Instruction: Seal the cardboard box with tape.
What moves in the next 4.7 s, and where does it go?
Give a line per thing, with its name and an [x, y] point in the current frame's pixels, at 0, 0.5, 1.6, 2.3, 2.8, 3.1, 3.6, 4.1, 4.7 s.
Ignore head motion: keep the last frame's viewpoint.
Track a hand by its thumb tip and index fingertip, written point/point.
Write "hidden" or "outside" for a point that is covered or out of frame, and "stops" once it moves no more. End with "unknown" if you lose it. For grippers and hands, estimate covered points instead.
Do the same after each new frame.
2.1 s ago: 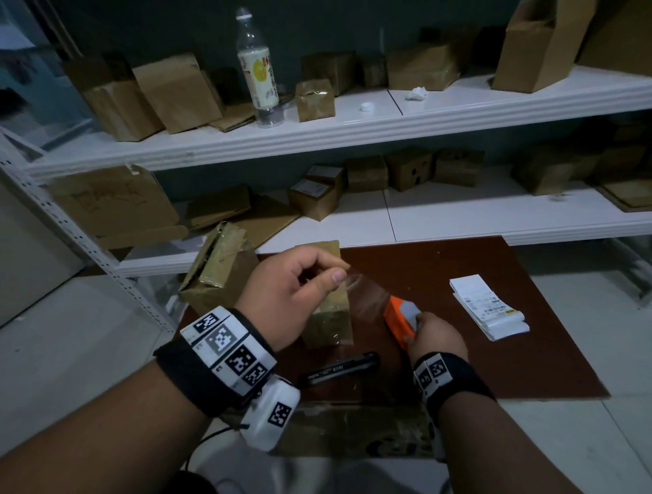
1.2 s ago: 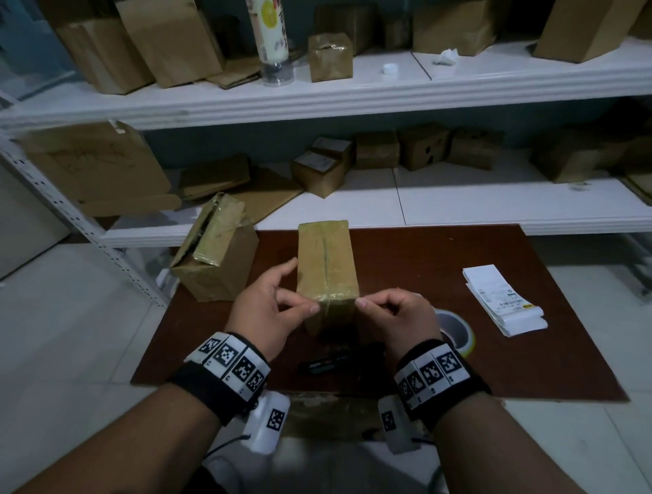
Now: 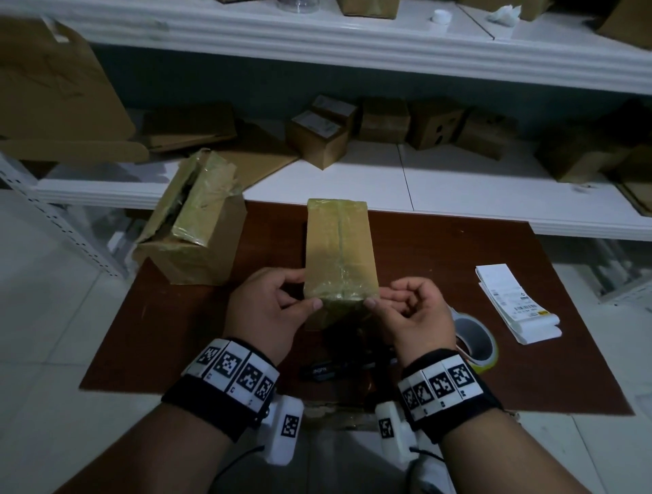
piece of clear tape: [342, 299] [340, 292] [344, 289] [345, 286] [341, 287] [338, 285] [339, 286] [345, 286] [342, 296]
left hand: [319, 301]/[310, 273] [323, 283]/[307, 281] [321, 301]/[329, 269] [326, 267]/[297, 247] [317, 267]/[320, 253] [307, 258]/[320, 262] [311, 260]/[316, 257] [314, 262]/[310, 254] [328, 279]/[304, 263]
right hand: [367, 304]/[389, 289] [367, 285]/[371, 289] [364, 307]/[370, 261] [371, 275]/[380, 252] [370, 282]/[367, 260] [370, 279]/[369, 255] [371, 280]/[365, 257] [378, 273]/[367, 255] [385, 278]/[366, 272]

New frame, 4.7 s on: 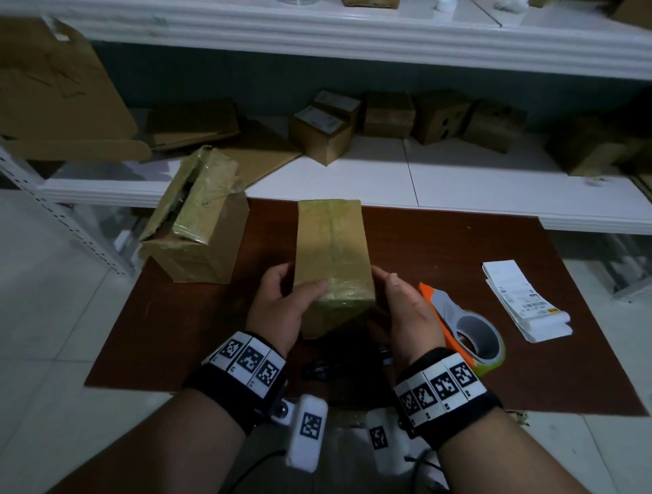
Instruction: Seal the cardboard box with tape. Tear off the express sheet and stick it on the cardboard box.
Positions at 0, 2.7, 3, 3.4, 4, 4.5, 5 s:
small taped cardboard box: [334, 264] [404, 272] stops
strip of white express sheets: [526, 300] [523, 301] [533, 306] [590, 261] [467, 312] [444, 350] [438, 371]
left hand: [329, 277]/[305, 261] [464, 282]/[462, 269] [471, 291]/[465, 278] [480, 299]/[479, 280] [477, 383]/[463, 333] [449, 358]/[447, 355] [463, 339]/[440, 359]
right hand: [388, 275]/[368, 269] [527, 321]/[559, 334] [533, 321]/[548, 332] [586, 289]/[593, 293] [484, 329]/[454, 316] [453, 331]/[454, 340] [460, 336]/[468, 356]

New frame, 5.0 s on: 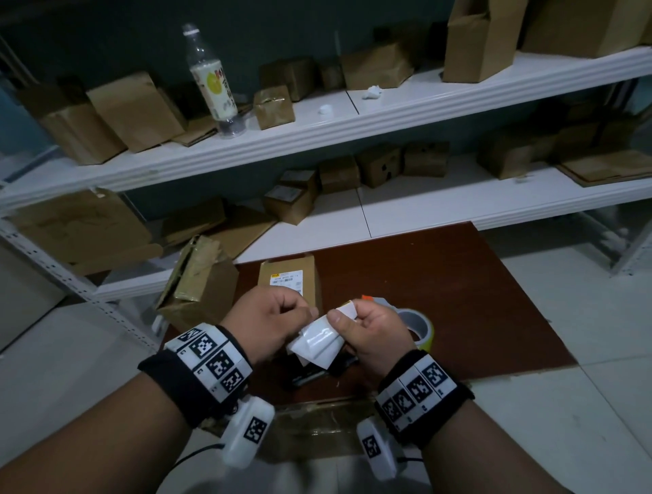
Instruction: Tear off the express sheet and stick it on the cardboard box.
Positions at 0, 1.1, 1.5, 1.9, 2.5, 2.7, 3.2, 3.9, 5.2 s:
strip of white express sheets: [322, 339] [321, 347] [313, 361] [317, 365] [336, 325] [345, 320] [372, 298] [399, 288] [457, 303]
single white express label: hidden hidden hidden hidden [285, 290] [275, 282] [254, 263] [306, 269] [293, 292]
left hand: [320, 312]/[310, 327] [323, 318]/[318, 321] [337, 325]/[334, 317] [329, 321]/[326, 324] [265, 272]/[270, 283] [247, 261]/[252, 260] [227, 248]/[234, 246] [270, 268]/[271, 273] [260, 296]/[250, 281]
right hand: [329, 313]/[331, 323] [331, 316]/[324, 326] [328, 333]/[318, 335] [335, 340]/[316, 340] [352, 321]/[360, 332] [372, 316]/[384, 328] [411, 308]/[406, 316] [441, 299]/[444, 290] [303, 296]/[304, 313]

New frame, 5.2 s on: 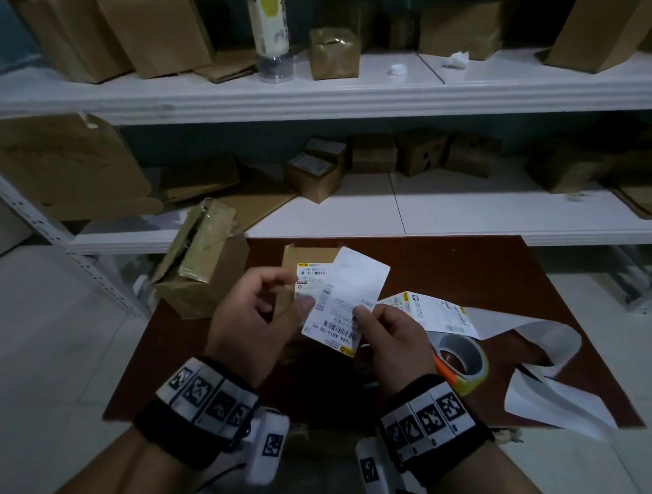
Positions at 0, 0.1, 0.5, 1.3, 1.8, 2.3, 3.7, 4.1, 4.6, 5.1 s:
small taped cardboard box: [306, 285] [306, 285] [305, 297] [299, 300] stops
single white express label: [345, 300] [343, 298] [349, 290] [318, 304] [317, 294] [312, 294] [311, 301] stops
left hand: [315, 307]/[299, 280] [301, 289]/[284, 270] [291, 319]/[281, 267] [297, 286]/[294, 293] [296, 278]/[294, 287] [292, 276]/[292, 284] [294, 286]/[289, 291] [294, 290]/[290, 293] [294, 295]/[290, 297] [294, 293]/[286, 287]
right hand: [358, 307]/[356, 330] [355, 306]/[355, 328] [360, 289]/[353, 313] [327, 298]/[330, 321] [331, 307]/[332, 312] [332, 307]/[336, 320] [323, 324]/[332, 329] [322, 325]/[332, 328] [315, 330]/[340, 304] [313, 331]/[325, 293]

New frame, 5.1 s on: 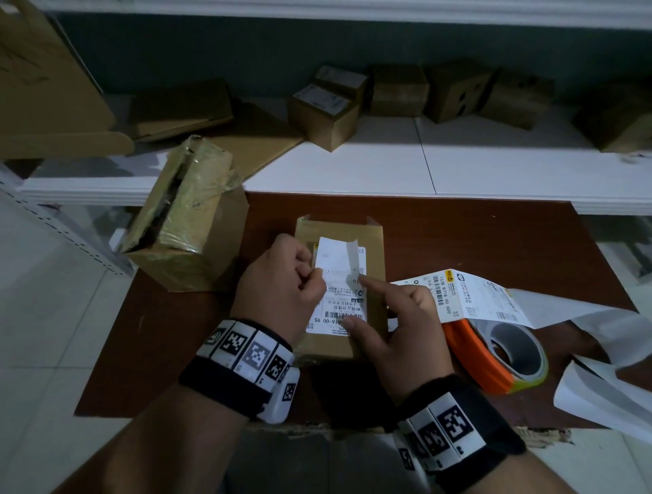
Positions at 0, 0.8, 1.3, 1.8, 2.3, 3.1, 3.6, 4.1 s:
single white express label: [337, 286] [337, 289] [337, 292] [337, 289] [337, 290] [339, 296] [338, 297] [336, 273]
left hand: [316, 271]/[307, 263] [329, 275]/[319, 230] [324, 346]/[311, 234] [321, 268]/[321, 228] [324, 272]/[317, 230] [334, 357]/[313, 236] [336, 361]/[330, 250] [335, 320]/[286, 233]
right hand: [343, 323]/[359, 274] [343, 319]/[353, 270] [350, 324]/[337, 311] [348, 327]/[347, 282] [332, 345]/[338, 361] [342, 311]/[354, 264] [357, 283]/[365, 248] [371, 301]/[371, 274]

